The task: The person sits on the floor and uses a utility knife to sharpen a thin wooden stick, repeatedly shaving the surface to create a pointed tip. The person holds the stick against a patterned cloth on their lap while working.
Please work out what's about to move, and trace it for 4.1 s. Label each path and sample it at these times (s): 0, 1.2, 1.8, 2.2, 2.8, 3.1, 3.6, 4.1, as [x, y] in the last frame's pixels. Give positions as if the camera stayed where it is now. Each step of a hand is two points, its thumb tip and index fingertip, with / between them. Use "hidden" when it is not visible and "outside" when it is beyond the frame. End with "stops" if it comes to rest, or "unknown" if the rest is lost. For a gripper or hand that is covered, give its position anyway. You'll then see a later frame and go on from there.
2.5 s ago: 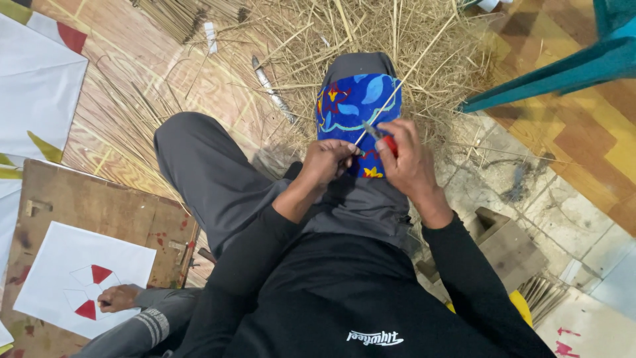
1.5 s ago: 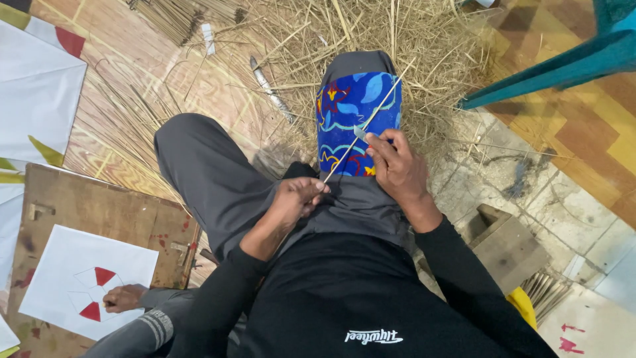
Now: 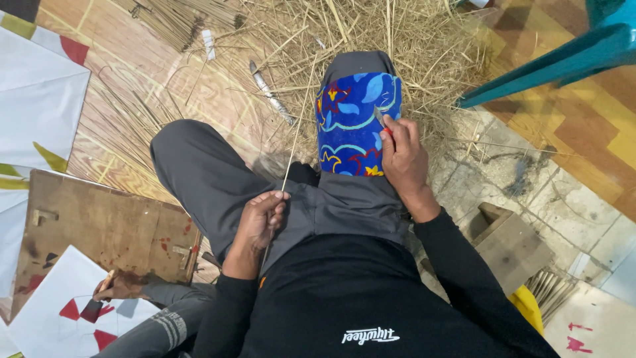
thin wooden stick: [289, 167] [251, 135] [287, 154] [398, 83] [395, 96] [391, 104] [386, 113] [364, 145]
red utility knife: [389, 133] [422, 127] [424, 121] [375, 151] [387, 145] [399, 131] [404, 127] [394, 139]
left hand: [282, 193]/[286, 194] [246, 134]/[255, 134] [284, 153]/[290, 153] [338, 166]/[340, 167] [341, 168]/[343, 163] [346, 171]/[349, 171] [335, 178]/[341, 181] [315, 203]/[321, 206]
right hand: [383, 133]/[384, 119] [418, 131]/[418, 139] [414, 129]/[422, 130] [347, 154]/[350, 150] [362, 136]/[369, 138] [375, 119]/[380, 123] [383, 115]/[386, 119] [376, 124]/[374, 130]

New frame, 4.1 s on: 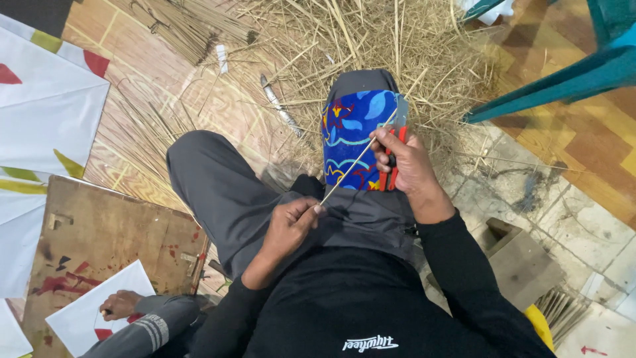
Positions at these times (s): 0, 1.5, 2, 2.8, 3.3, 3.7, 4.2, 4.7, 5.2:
thin wooden stick: [366, 149] [397, 154] [400, 153] [398, 152] [397, 148] [397, 147] [363, 126] [375, 124] [338, 178]
red utility knife: [396, 144] [404, 162] [402, 170] [401, 170] [396, 170] [398, 170] [406, 145] [383, 153] [386, 147]
left hand: [317, 206]/[322, 209] [357, 187]/[359, 192] [356, 188]/[359, 192] [360, 186]/[359, 189] [356, 181]/[359, 186] [356, 179]/[360, 182] [344, 153]/[348, 156] [359, 145]/[363, 150] [318, 205]/[324, 208]
right hand: [378, 129]/[375, 135] [388, 152]/[381, 144] [383, 174]/[379, 163] [383, 168]/[378, 160] [379, 162]/[374, 156] [380, 162]/[377, 158] [408, 139]/[405, 133] [373, 156]/[370, 141] [376, 151]/[374, 137]

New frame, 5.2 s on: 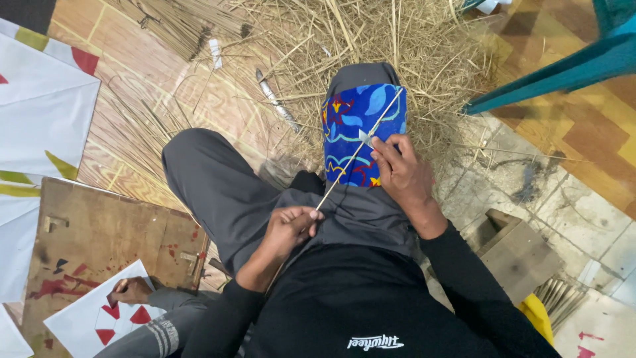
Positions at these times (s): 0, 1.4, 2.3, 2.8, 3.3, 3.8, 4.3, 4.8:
thin wooden stick: [335, 183] [334, 188] [379, 142] [360, 137] [342, 172] [299, 224] [370, 151] [377, 147]
red utility knife: [383, 151] [385, 142] [397, 156] [376, 154] [382, 146] [387, 137] [397, 162] [409, 146]
left hand: [316, 212]/[321, 214] [316, 211]/[322, 215] [367, 160]/[372, 162] [356, 148]/[360, 151] [331, 186]/[336, 191] [279, 264]/[286, 266] [351, 185]/[350, 179] [355, 171]/[357, 172]
right hand: [373, 155]/[371, 141] [377, 146]/[376, 133] [369, 145]/[373, 148] [370, 157]/[365, 144] [375, 151]/[371, 138] [383, 140]/[381, 127] [376, 145]/[372, 144] [391, 129]/[390, 132]

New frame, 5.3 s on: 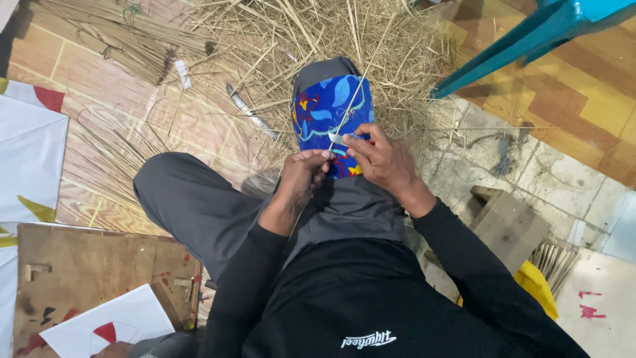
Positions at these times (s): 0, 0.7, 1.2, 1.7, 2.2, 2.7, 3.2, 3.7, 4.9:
thin wooden stick: [338, 131] [339, 131] [338, 132] [336, 134] [358, 132] [348, 145] [344, 157] [331, 175] [354, 130]
red utility knife: [356, 146] [365, 142] [381, 130] [362, 140] [391, 128] [397, 115] [409, 110] [422, 101] [379, 140]
left hand: [327, 152]/[333, 154] [327, 153]/[332, 157] [321, 161]/[326, 164] [326, 153]/[331, 157] [331, 170]/[334, 168] [324, 180]/[326, 179] [322, 187]/[322, 182] [306, 205]/[306, 200] [335, 165]/[335, 160]
right hand: [352, 151]/[343, 139] [346, 146]/[353, 115] [370, 107]/[360, 110] [355, 139]/[351, 124] [368, 115]/[367, 120] [376, 101]/[373, 104] [391, 95]/[389, 96] [406, 86]/[404, 86] [354, 130]/[353, 130]

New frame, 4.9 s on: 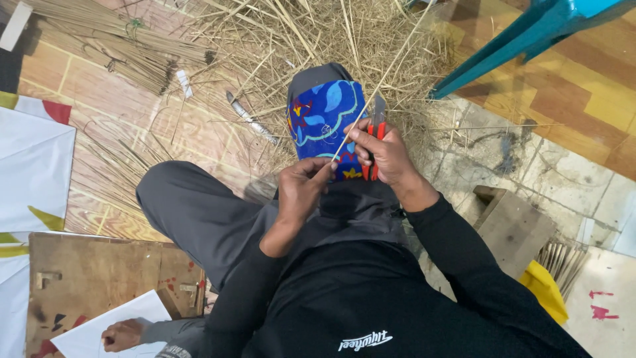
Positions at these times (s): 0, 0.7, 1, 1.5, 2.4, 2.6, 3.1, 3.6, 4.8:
thin wooden stick: [351, 130] [349, 148] [342, 162] [322, 180] [320, 183] [314, 182] [352, 115] [356, 118] [328, 132]
red utility knife: [376, 139] [404, 115] [420, 103] [414, 96] [412, 100] [416, 95] [485, 83] [484, 111] [464, 106]
left hand: [333, 165]/[333, 161] [322, 186]/[321, 182] [316, 198]/[313, 194] [315, 192]/[315, 190] [302, 208]/[304, 207] [298, 207]/[298, 204] [223, 179]/[218, 178] [217, 142]/[211, 137] [190, 174]/[190, 171]
right hand: [351, 130]/[350, 130] [382, 105]/[379, 105] [401, 89]/[398, 90] [399, 78]/[395, 79] [394, 84]/[392, 86] [400, 79]/[400, 81] [486, 63]/[485, 62] [485, 90]/[486, 88] [464, 85]/[462, 83]

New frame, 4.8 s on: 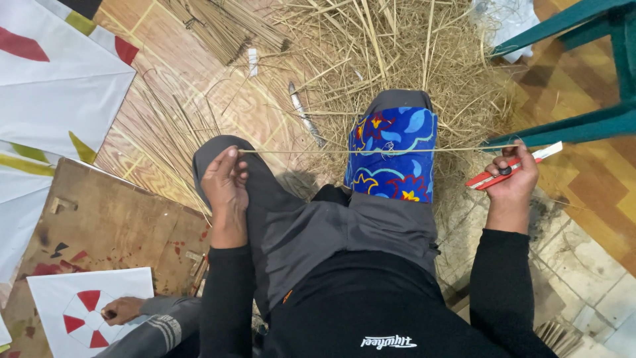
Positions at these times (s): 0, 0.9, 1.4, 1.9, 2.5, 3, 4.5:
thin wooden stick: [378, 151] [354, 166] [354, 160] [353, 163] [340, 188] [384, 168] [372, 170]
red utility knife: [513, 166] [483, 152] [482, 153] [479, 158] [460, 155] [450, 155] [423, 155]
left hand: [235, 151]/[234, 147] [218, 197]/[216, 196] [217, 197]/[217, 198] [217, 193]/[220, 196] [276, 174]/[273, 168] [400, 160]/[402, 156] [402, 145]/[401, 150]
right hand: [520, 146]/[518, 144] [487, 133]/[485, 127] [487, 132]/[483, 130] [487, 136]/[481, 134] [458, 133]/[455, 133] [436, 135]/[432, 132] [418, 156]/[417, 145]

